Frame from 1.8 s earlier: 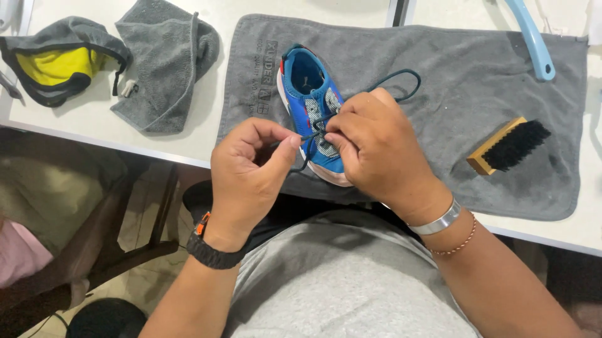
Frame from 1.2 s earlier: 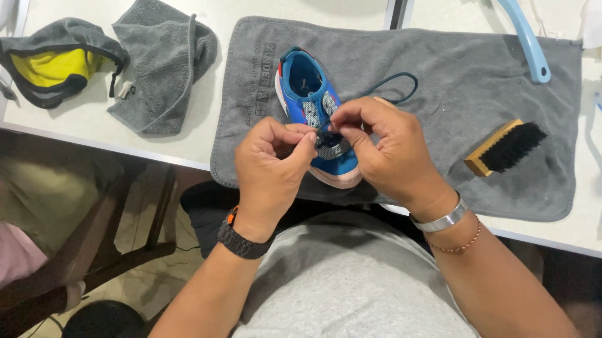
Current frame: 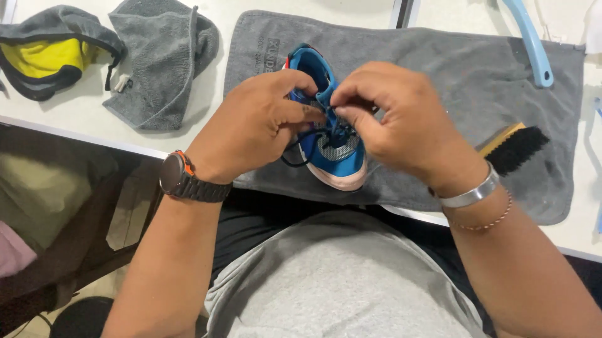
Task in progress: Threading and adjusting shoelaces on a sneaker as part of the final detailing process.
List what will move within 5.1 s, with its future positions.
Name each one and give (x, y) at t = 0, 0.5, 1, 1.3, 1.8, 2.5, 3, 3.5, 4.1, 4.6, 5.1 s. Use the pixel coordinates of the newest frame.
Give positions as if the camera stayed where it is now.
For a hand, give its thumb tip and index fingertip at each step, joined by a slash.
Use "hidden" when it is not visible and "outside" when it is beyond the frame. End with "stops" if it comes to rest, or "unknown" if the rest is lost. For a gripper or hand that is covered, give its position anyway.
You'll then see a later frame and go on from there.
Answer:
blue sneaker with pink toe: (325, 117) (319, 117) (321, 116) (319, 118) (317, 118) (314, 115) (320, 114) (307, 107) stops
dark teal shoelace: (335, 129) (322, 129) (325, 131) (322, 133) (318, 133) (312, 131) (321, 124) (304, 115) (307, 119) stops
left hand: (301, 119)/(322, 121) (306, 117)/(314, 119) (284, 116)/(316, 99) (277, 115)/(309, 93) (302, 115)/(303, 123) (299, 121)/(302, 120) (272, 103)/(271, 102) (207, 69)/(206, 76) (140, 100)/(137, 71) (273, 102)/(288, 92) (263, 97)/(274, 90)
right hand: (345, 103)/(338, 107) (343, 121)/(335, 123) (344, 123)/(341, 122) (342, 123)/(340, 124) (335, 120)/(334, 125) (318, 116)/(328, 122) (360, 112)/(348, 88) (389, 102)/(382, 109) (400, 109)/(392, 103) (338, 120)/(338, 118) (331, 116)/(339, 118)

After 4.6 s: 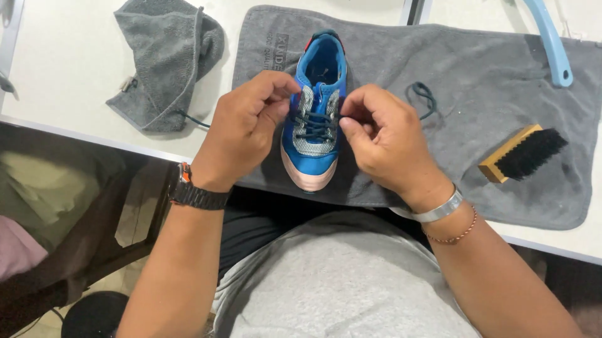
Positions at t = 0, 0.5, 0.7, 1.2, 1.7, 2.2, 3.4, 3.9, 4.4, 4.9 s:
dark teal shoelace: (315, 122) (318, 122) (320, 122) (326, 122) (325, 123) (326, 121) (327, 126) (326, 122) (320, 126) (318, 121)
left hand: (282, 104)/(297, 94) (271, 99)/(283, 92) (301, 112)/(313, 113) (311, 112)/(312, 117) (303, 122)/(312, 125) (320, 131)/(320, 135) (319, 123)/(323, 112) (313, 113)/(308, 117) (303, 120)/(307, 98) (281, 93)/(281, 107)
right hand: (347, 122)/(348, 120) (340, 118)/(349, 120) (348, 118)/(349, 113) (342, 113)/(342, 116) (340, 114)/(340, 117) (340, 124)/(314, 97) (343, 128)/(341, 105) (350, 126)/(348, 100) (360, 118)/(347, 82) (342, 118)/(349, 129)

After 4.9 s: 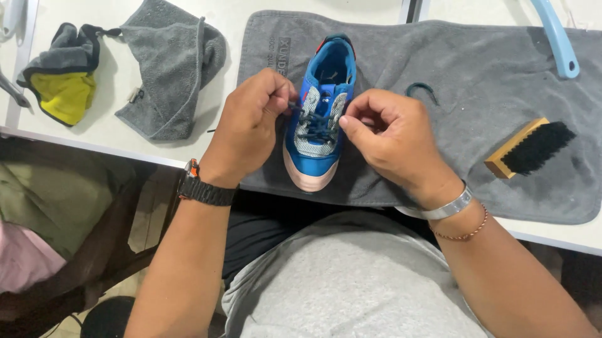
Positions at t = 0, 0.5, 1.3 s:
dark teal shoelace: (318, 123) (326, 126) (332, 136)
left hand: (280, 97)/(281, 110) (283, 104)/(286, 122) (311, 105)/(307, 104)
right hand: (342, 119)/(349, 129) (348, 108)/(350, 113) (356, 102)/(344, 82)

